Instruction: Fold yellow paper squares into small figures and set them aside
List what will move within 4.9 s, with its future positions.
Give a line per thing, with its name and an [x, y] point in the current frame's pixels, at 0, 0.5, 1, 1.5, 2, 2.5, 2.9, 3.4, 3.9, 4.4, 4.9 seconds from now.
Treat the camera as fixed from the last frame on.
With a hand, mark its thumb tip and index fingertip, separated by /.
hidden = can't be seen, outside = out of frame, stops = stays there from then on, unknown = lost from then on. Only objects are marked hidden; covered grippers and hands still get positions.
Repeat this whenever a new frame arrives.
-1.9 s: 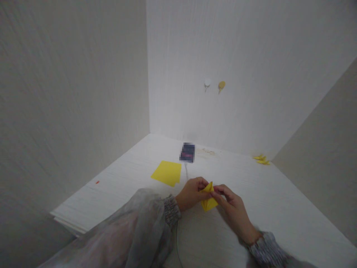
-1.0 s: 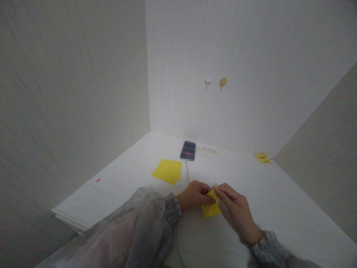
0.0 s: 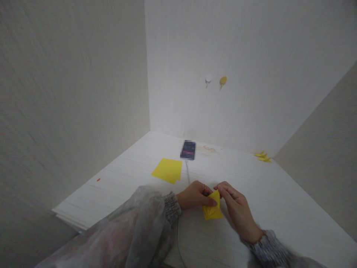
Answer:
folded yellow origami paper: [213, 207] [212, 208] [209, 191] [210, 191] [213, 207] [212, 205] [210, 193] [211, 195] [213, 203] [213, 197] [215, 190]
left hand: [218, 207]/[218, 205] [218, 208]/[217, 206] [212, 187]/[212, 188] [213, 189]/[213, 188] [218, 206]/[219, 203] [216, 202]/[215, 202] [214, 188]/[208, 186] [216, 195]/[207, 181] [217, 204]/[211, 186] [218, 198]/[211, 185] [218, 195]/[212, 185]
right hand: [221, 188]/[216, 192] [219, 188]/[214, 192] [211, 192]/[207, 187] [209, 195]/[206, 187] [219, 189]/[216, 190] [218, 187]/[214, 185] [213, 192]/[211, 189] [215, 190]/[215, 189] unknown

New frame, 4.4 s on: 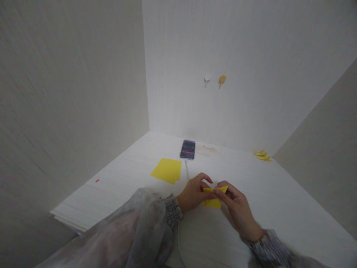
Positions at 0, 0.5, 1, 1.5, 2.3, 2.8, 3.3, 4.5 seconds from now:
folded yellow origami paper: [214, 197] [215, 190] [216, 194] [216, 195] [214, 198] stops
left hand: [219, 197]/[212, 184] [218, 195]/[212, 185] [216, 194]/[214, 190] [216, 194]/[216, 186] [214, 189]/[212, 182] [218, 199]/[209, 181] [217, 196]/[214, 192] [208, 194]/[212, 197]

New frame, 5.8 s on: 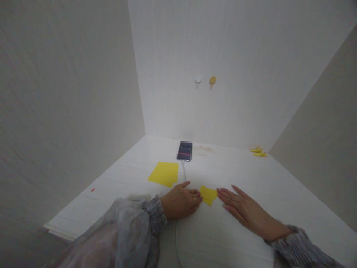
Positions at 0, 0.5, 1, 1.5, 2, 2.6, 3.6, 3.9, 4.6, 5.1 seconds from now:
folded yellow origami paper: [209, 195] [209, 195] [209, 195] [208, 199] [206, 199] [205, 190] [204, 186] [203, 185] [206, 188] [206, 186]
left hand: [199, 205]/[205, 201] [198, 199]/[200, 199] [201, 199]/[201, 198] [198, 195]/[202, 186] [203, 200]/[201, 192] [201, 189]/[195, 179] [198, 185]/[192, 175] [197, 184]/[191, 174] [200, 187]/[194, 177] [200, 185]/[193, 176]
right hand: [227, 208]/[215, 196] [229, 206]/[218, 196] [216, 183]/[215, 184] [216, 198]/[214, 195] [213, 201]/[211, 194] [212, 194]/[211, 189] [222, 187]/[221, 195] [226, 187]/[223, 184] [223, 189]/[220, 188] [228, 184]/[225, 184]

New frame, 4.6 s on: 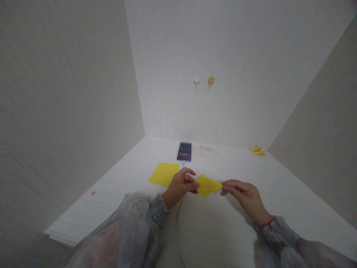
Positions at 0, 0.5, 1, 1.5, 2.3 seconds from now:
folded yellow origami paper: [206, 186] [207, 184] [206, 184] [207, 187] [209, 194]
left hand: [200, 185]/[194, 175] [200, 183]/[194, 175] [200, 185]/[195, 176] [201, 186]/[195, 176] [205, 192]/[200, 182]
right hand: [224, 186]/[221, 185] [229, 182]/[225, 182] [223, 181]/[221, 195] [223, 187]/[222, 198] [212, 192]/[207, 197]

